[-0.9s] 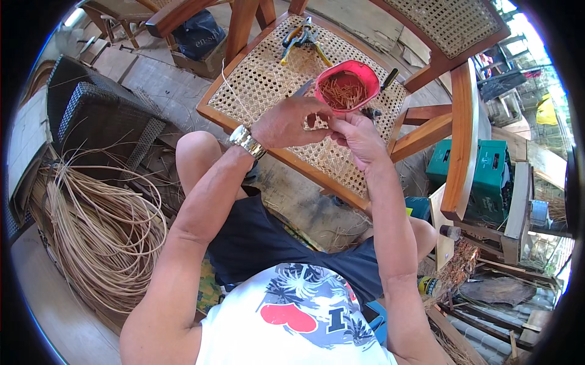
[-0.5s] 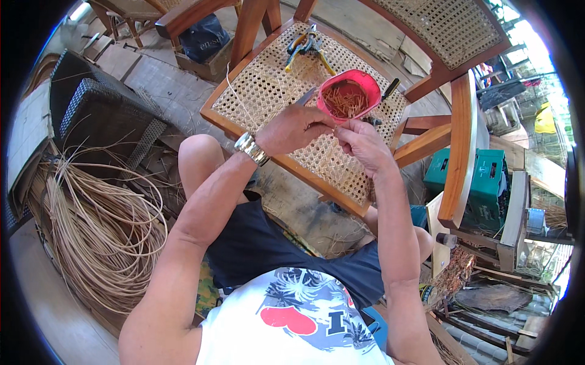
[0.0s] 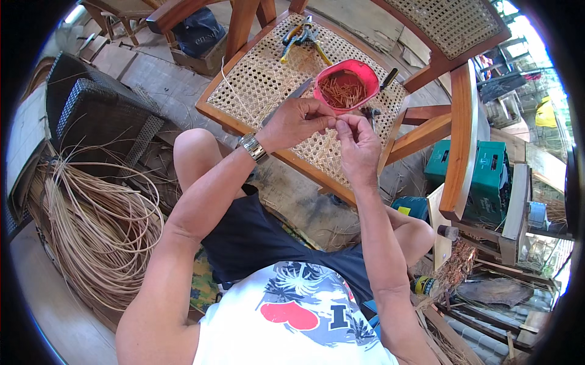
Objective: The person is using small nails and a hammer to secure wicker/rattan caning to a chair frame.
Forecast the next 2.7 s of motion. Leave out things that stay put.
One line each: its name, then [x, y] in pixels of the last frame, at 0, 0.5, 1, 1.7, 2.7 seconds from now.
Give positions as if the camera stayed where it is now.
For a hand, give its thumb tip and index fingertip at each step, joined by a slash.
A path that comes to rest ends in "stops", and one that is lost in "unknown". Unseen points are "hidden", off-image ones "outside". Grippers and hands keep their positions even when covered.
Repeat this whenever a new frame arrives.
thin pale rattan strip: [249, 111] [249, 117] [259, 130] [235, 134] [244, 126]
left hand: [332, 122]/[332, 122] [307, 159]/[303, 149] [327, 158]/[324, 154] [322, 152]/[317, 149] [305, 154]/[301, 150]
right hand: [338, 121]/[337, 118] [334, 168]/[335, 164] [324, 170]/[326, 167] [323, 167]/[325, 167] [316, 169]/[319, 167]

